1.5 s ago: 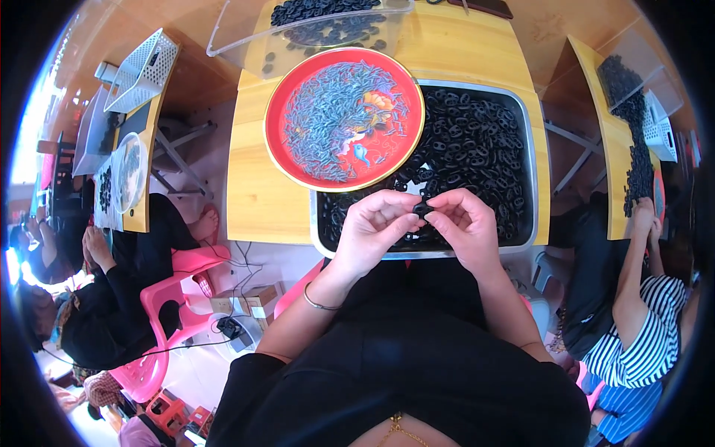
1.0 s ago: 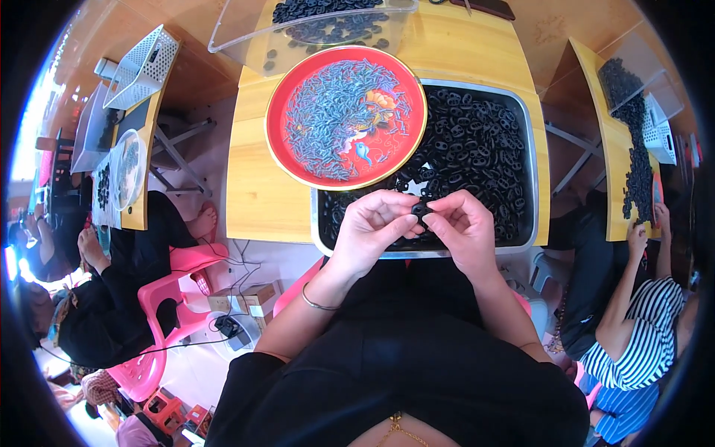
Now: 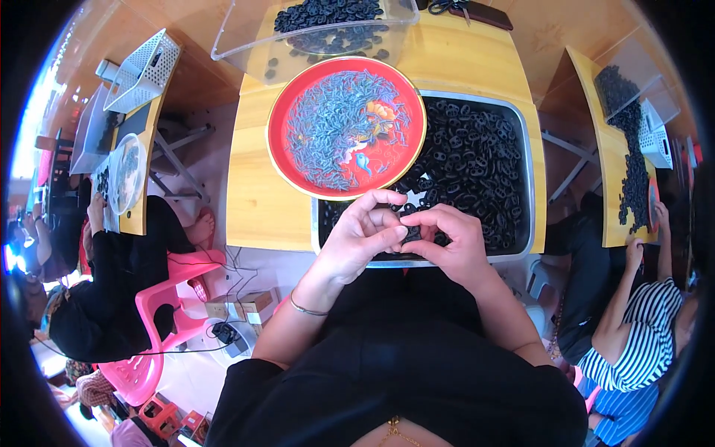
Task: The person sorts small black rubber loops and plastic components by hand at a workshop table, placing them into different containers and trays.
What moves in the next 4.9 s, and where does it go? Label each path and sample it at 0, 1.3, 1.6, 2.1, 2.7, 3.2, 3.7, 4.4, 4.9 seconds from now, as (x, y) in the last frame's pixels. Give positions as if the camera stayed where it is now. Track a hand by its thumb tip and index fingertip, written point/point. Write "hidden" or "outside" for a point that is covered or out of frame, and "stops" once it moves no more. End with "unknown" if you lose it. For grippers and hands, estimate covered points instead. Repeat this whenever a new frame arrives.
black plastic oval buckle: (411, 232) (425, 139) (424, 160) (418, 159) hidden hidden hidden hidden hidden
left hand: (405, 227)/(405, 196) (417, 133)/(419, 125) (416, 152)/(417, 142) (409, 147)/(409, 139) (367, 98)/(370, 88) (369, 136)/(378, 127) (385, 132)/(382, 131) (373, 132)/(371, 129) (393, 227)/(397, 218)
right hand: (408, 244)/(410, 218) (441, 208)/(448, 176) (431, 186)/(443, 143) (422, 178)/(434, 139) (449, 205)/(444, 197) (437, 219)/(435, 211) (434, 218)/(434, 211) (446, 205)/(445, 195) (423, 190)/(424, 182)

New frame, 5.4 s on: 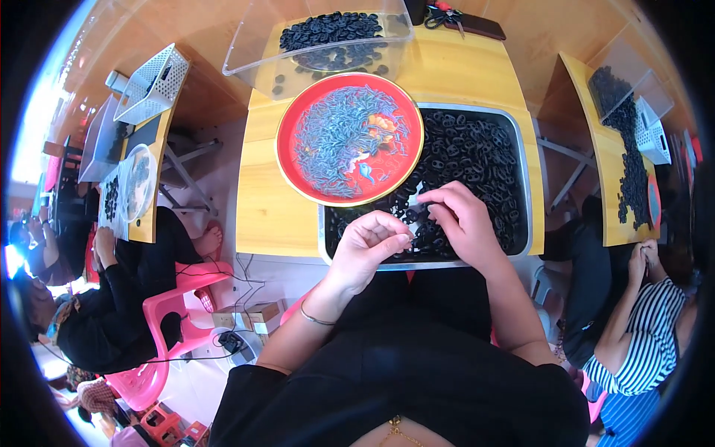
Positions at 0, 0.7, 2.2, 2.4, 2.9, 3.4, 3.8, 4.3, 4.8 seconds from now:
small black plastic insert: (420, 207) (415, 225) (420, 226) (420, 226) (453, 200) (462, 196) (455, 198) (440, 217) (435, 215)
black plastic oval loop: hidden hidden hidden hidden hidden hidden hidden (424, 228) (410, 218)
small metal pin: (412, 236) (410, 229) (417, 228) (417, 228) (439, 211) (459, 196) (452, 198) (436, 218) (431, 217)
left hand: (406, 234)/(407, 228) (407, 233)/(401, 217) (415, 230)/(414, 229) (412, 230)/(410, 226) outside/(496, 392) (429, 211)/(437, 197) (421, 219)/(429, 206) (423, 228)/(425, 217) (405, 219)/(409, 205)
right hand: (437, 206)/(429, 194) (427, 225)/(425, 216) (433, 224)/(422, 212) (433, 223)/(423, 214) (465, 195)/(459, 191) (473, 195)/(468, 189) (467, 197)/(462, 191) (451, 212)/(445, 206) (444, 217)/(440, 205)

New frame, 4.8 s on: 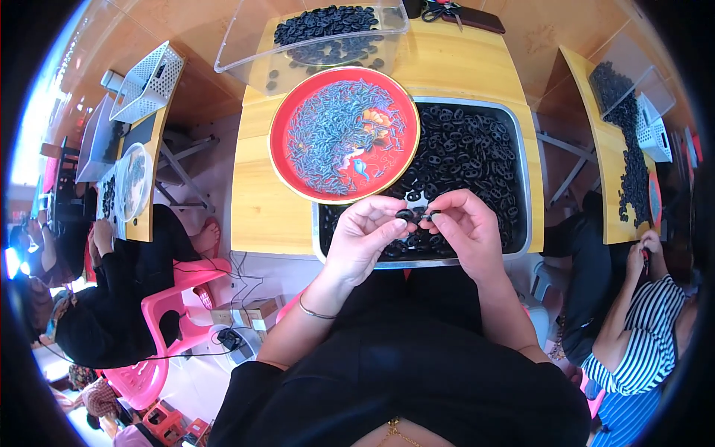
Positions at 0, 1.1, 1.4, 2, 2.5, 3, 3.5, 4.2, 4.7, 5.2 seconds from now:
small black plastic insert: (431, 213) (416, 215) (414, 219) hidden hidden hidden hidden hidden hidden hidden
black plastic oval loop: (406, 216) (404, 216) (408, 220) (409, 225) (409, 228) (404, 241) (406, 240) (406, 235) (427, 174) (431, 187)
left hand: (400, 217)/(404, 203) (399, 223)/(401, 199) (402, 228)/(406, 204) (402, 232)/(409, 210) (402, 234)/(409, 213) (399, 236)/(396, 194) (401, 237)/(398, 199) (400, 230)/(398, 194) (421, 170)/(420, 150) (427, 178)/(423, 167)
right hand: (440, 215)/(436, 203) (427, 219)/(425, 206) (424, 222)/(422, 209) (419, 227)/(420, 218) (416, 233)/(419, 219) (405, 257)/(402, 226) (403, 251)/(404, 226) (402, 246)/(406, 223) (421, 220)/(436, 161) (428, 200)/(436, 157)

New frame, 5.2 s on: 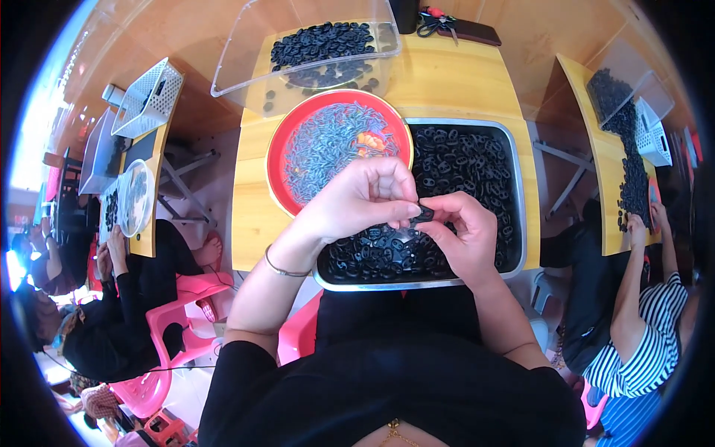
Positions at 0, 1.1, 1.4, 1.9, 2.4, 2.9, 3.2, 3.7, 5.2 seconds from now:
left hand: (417, 206)/(414, 195) (378, 173)/(377, 168) (380, 169)/(379, 168) (380, 160)/(381, 158) (378, 160)/(382, 154) (382, 161)/(385, 154) (377, 161)/(382, 152) (389, 224)/(393, 217) (406, 235)/(399, 207)
right hand: (421, 225)/(427, 183) (443, 208)/(442, 196) (445, 209)/(444, 197) (447, 210)/(446, 198) (446, 212)/(445, 201) (445, 214)/(444, 203) (446, 211)/(444, 199) (422, 229)/(422, 223) (423, 233)/(419, 218)

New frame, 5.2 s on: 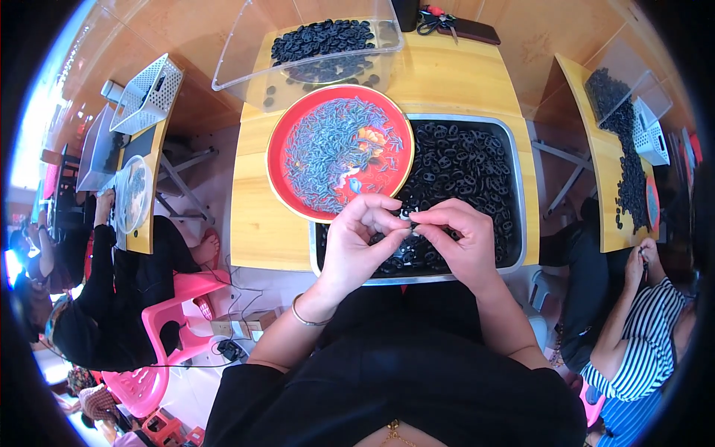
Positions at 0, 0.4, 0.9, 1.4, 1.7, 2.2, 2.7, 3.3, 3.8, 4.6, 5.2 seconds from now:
small black plastic insert: (414, 225) (415, 225) (413, 228) (419, 224) (418, 224) (457, 215) (455, 216) (434, 229) (425, 231) (417, 236) hidden
small metal pin: (410, 226) (410, 225) (409, 229) (415, 225) (413, 226) (451, 213) (450, 215) (430, 232) hidden hidden hidden
left hand: (406, 228)/(400, 200) (408, 229)/(400, 198) (406, 232)/(399, 199) (411, 232)/(410, 222) (409, 225)/(409, 225) (424, 228)/(424, 207) (417, 221)/(423, 209) (415, 233)/(420, 216) (408, 237)/(413, 218) (405, 243)/(408, 225) (405, 243)/(408, 226)
right hand: (424, 226)/(420, 211) (426, 228)/(421, 214) (423, 230)/(419, 217) (428, 227)/(423, 212) (427, 228)/(422, 213) (463, 215)/(460, 205) (462, 216)/(459, 207) (443, 231)/(437, 216) (434, 234)/(428, 222) (424, 240)/(420, 227) (422, 240)/(418, 227)

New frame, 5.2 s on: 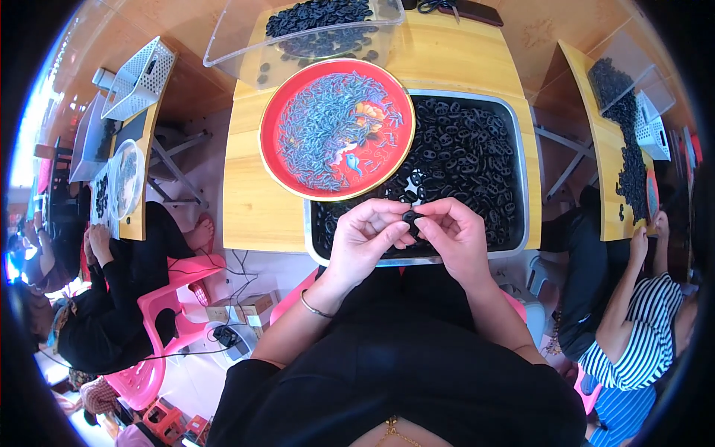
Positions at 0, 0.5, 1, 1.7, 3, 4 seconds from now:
black plastic oval loop: (411, 218) (406, 223) (405, 238) (403, 238) (338, 217) hidden
left hand: (406, 223)/(409, 204) (398, 220)/(405, 204) (399, 231)/(399, 201) (397, 231)/(395, 204) (336, 210)/(333, 200) (254, 129)/(245, 122)
right hand: (424, 219)/(420, 206) (417, 231)/(415, 203) (407, 250)/(405, 224) (400, 249)/(401, 227) (425, 225)/(422, 219) (417, 234)/(414, 227)

